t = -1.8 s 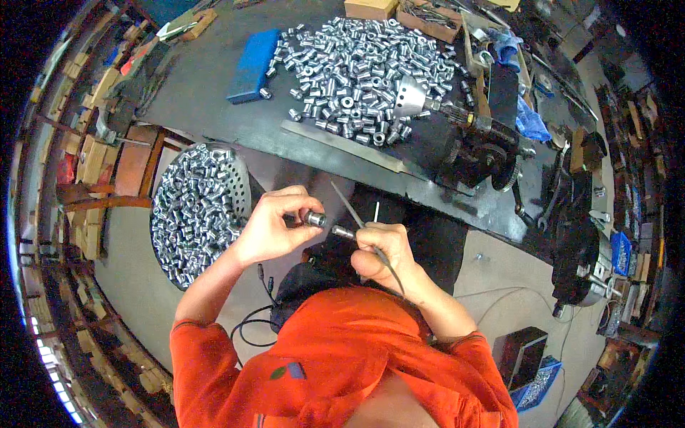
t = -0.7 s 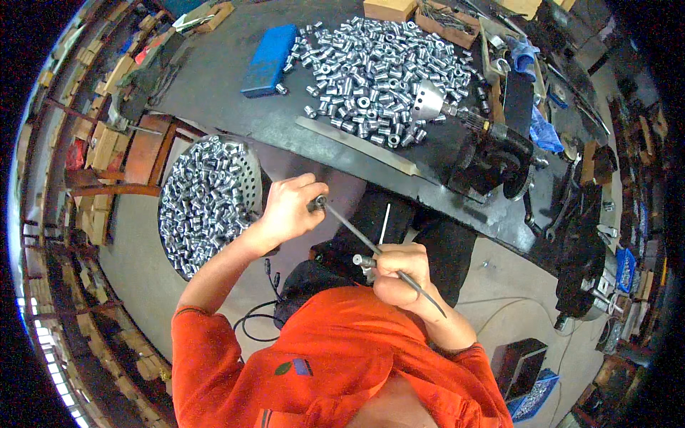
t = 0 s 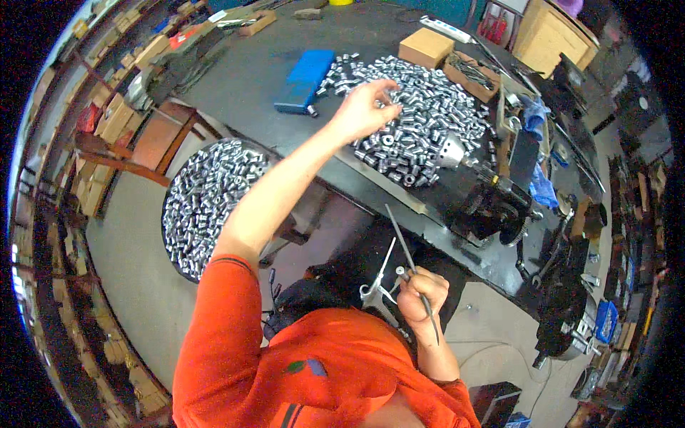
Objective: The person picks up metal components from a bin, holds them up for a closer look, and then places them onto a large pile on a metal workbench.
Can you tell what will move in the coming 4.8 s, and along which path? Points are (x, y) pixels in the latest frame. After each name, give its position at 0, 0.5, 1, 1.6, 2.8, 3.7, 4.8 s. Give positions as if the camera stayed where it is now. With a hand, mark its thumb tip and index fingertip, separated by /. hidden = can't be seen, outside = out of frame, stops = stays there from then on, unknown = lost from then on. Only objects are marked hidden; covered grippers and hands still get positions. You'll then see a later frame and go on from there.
long thin metal file: (413, 270) (396, 267) (391, 273) (378, 269) (386, 268) (423, 294) (410, 299)
short steel plug gauge: (404, 273) (387, 271) (377, 274) (362, 263) (366, 268) (409, 292) (396, 298)
small steel sleeve: hidden (244, 177) (270, 172) (349, 254) (354, 211) hidden hidden
left hand: (397, 109)/(396, 97) (249, 183)/(247, 173) (272, 183)/(274, 170) (347, 261)/(355, 249) (351, 217)/(360, 205) (494, 180)/(510, 162) (307, 145)/(308, 127)
right hand: (406, 279)/(421, 294) (389, 280)/(408, 289) (376, 292)/(397, 296) (364, 284)/(374, 281) (374, 289)/(392, 289) (409, 312)/(423, 317) (397, 316)/(411, 321)

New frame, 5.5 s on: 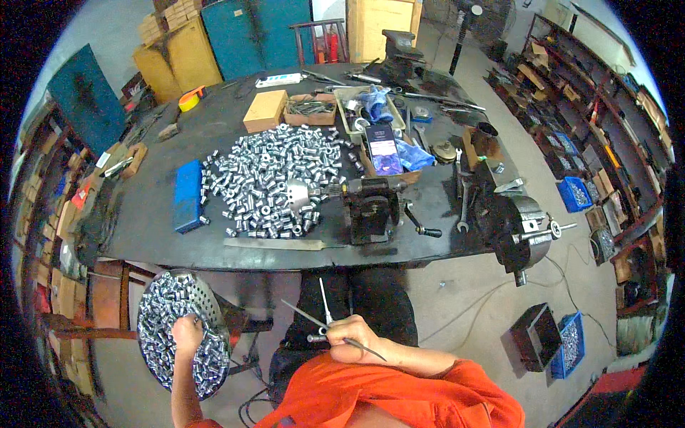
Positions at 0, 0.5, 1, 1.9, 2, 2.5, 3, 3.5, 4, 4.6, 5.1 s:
long thin metal file: (333, 331) (336, 319) (333, 306) (326, 314) (322, 314) (310, 313) (320, 303) (312, 318) (330, 300) (318, 312) (319, 312)
short steel plug gauge: (318, 338) (330, 328) (330, 315) (317, 322) (311, 323) (292, 316) (306, 310) (295, 327) (318, 313) (313, 321) (311, 320)
small steel sleeve: hidden hidden (197, 327) (206, 302) (220, 305) (277, 318) (263, 306) (271, 307) (252, 196) hidden hidden
left hand: (198, 324)/(195, 323) (201, 319)/(192, 321) (198, 327)/(190, 328) (208, 308)/(207, 301) (222, 308)/(223, 303) (272, 312)/(281, 316) (272, 309)/(269, 299) (274, 312)/(272, 298) (256, 210)/(250, 197) (196, 332)/(190, 317) (208, 339)/(204, 328)
right hand: (333, 350)/(348, 343) (340, 335)/(355, 331) (339, 318)/(352, 315) (326, 335)/(341, 325) (323, 335)/(337, 325) (309, 330)/(314, 324) (321, 325)/(334, 316) (314, 336)/(325, 326) (329, 325)/(344, 318) (323, 330)/(337, 323) (320, 331)/(338, 323)

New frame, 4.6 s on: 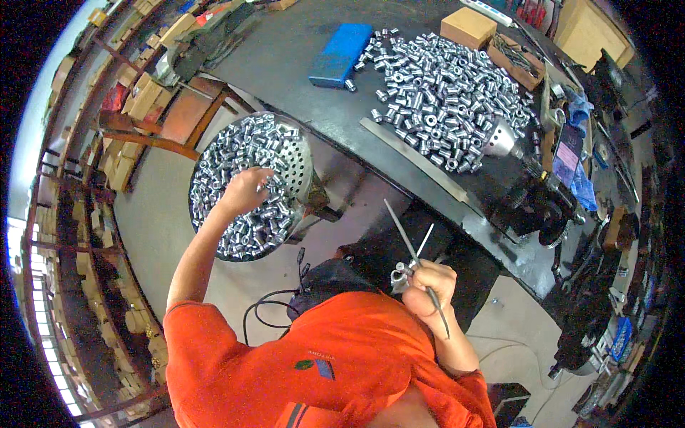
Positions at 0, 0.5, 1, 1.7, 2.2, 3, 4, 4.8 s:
long thin metal file: (418, 265) (419, 266) (421, 263) (410, 248) (404, 256) (412, 270) (422, 266) (410, 260)
short steel plug gauge: (406, 270) (405, 267) (407, 266) (391, 244) (389, 244) (390, 270) (407, 269) (390, 260)
small steel sleeve: hidden (277, 194) (278, 173) (362, 214) (377, 234) (364, 216) hidden hidden
small steel sleeve: hidden hidden hidden hidden hidden hidden (276, 173) (350, 221)
left hand: (266, 190)/(270, 172) (273, 203)/(276, 190) (271, 176)/(279, 168) (361, 197)/(371, 216) (378, 245)/(385, 233) (363, 222)/(373, 208) (276, 181)/(284, 167) (346, 204)/(352, 208)
right hand: (408, 286)/(426, 290) (405, 285)/(427, 289) (405, 284)/(428, 286) (396, 272)/(414, 268) (391, 268)/(403, 264) (397, 298)/(419, 291) (411, 285)/(428, 289) (394, 284)/(415, 281)

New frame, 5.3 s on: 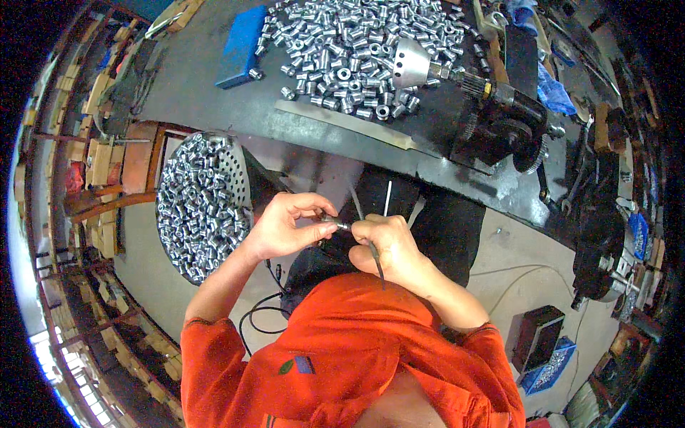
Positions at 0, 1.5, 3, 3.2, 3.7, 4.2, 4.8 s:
long thin metal file: (366, 229) (395, 237) (381, 239) (376, 238) (365, 230) (376, 230) (381, 249)
short steel plug gauge: (346, 228) (376, 244) (363, 244) (357, 240) (344, 225) (358, 222) (360, 256)
small steel sleeve: (329, 221) (345, 68) hidden hidden hidden hidden hidden
small steel sleeve: hidden hidden (224, 186) (244, 187) (324, 219) (341, 216) (307, 191)
left hand: (331, 227)/(333, 216) (340, 85)/(340, 66) (224, 194)/(223, 183) (256, 196)/(253, 180) (324, 232)/(326, 212) (341, 231)/(346, 215) (310, 197)/(312, 180)
right hand: (359, 249)/(375, 243) (387, 262)/(411, 265) (370, 264)/(391, 261) (367, 265)/(388, 259) (356, 248)/(367, 243) (363, 247)/(375, 241) (373, 277)/(400, 268)

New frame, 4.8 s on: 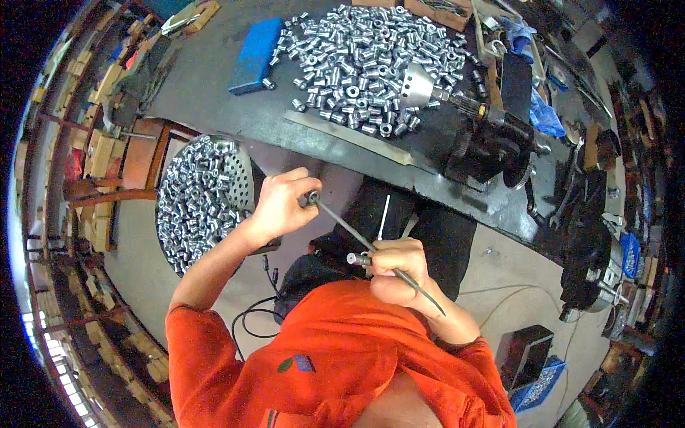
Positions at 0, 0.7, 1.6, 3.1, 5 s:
long thin metal file: (379, 254) (403, 238) (391, 237) (368, 233) (428, 260)
short steel plug gauge: (359, 259) (388, 242) (383, 243) (349, 229) hidden
small steel sleeve: (310, 198) (332, 45) hidden hidden hidden
small steel sleeve: hidden hidden (209, 194) (335, 223) hidden
left hand: (312, 204)/(316, 188) (344, 63)/(341, 46) (217, 195)/(209, 195) (335, 230)/(340, 219) (337, 90)/(333, 67)
right hand: (371, 279)/(396, 272) (397, 255)/(417, 262) (388, 256)/(402, 261) (360, 249)/(371, 248) (417, 280)/(431, 282)

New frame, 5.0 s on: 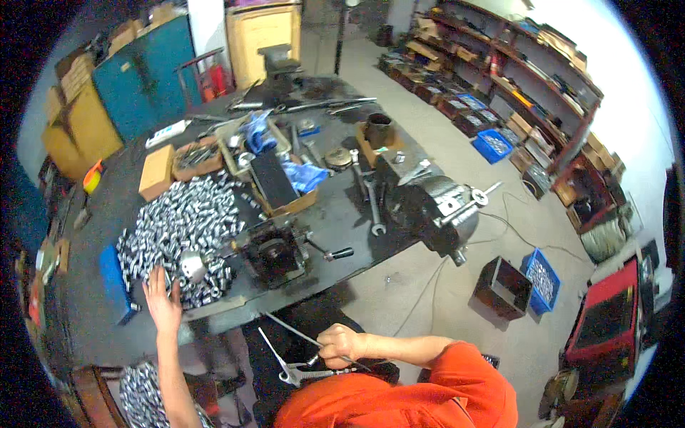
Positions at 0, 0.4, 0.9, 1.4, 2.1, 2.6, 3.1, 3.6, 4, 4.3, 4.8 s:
long thin metal file: (318, 343) (313, 328) (315, 324) (319, 327) (320, 324) (314, 327) (317, 325) stops
short steel plug gauge: hidden (313, 323) (318, 318) (323, 322) (327, 321) (320, 324) (323, 321) stops
left hand: (175, 286)/(161, 271) (180, 286)/(170, 272) (179, 274)/(168, 262) (196, 239)/(183, 222) (177, 206)/(172, 194) (207, 211)/(203, 196) (193, 222)/(189, 207) (150, 255)/(149, 246) (154, 272)/(152, 264) (176, 261)/(173, 251) (143, 278)/(142, 270)
right hand: (325, 361)/(335, 353) (320, 330)/(331, 331) (326, 325)/(336, 326) (330, 328)/(343, 327) (334, 323)/(346, 328) (327, 329)/(338, 331) (329, 328)/(338, 327) (330, 327)/(340, 326) stops

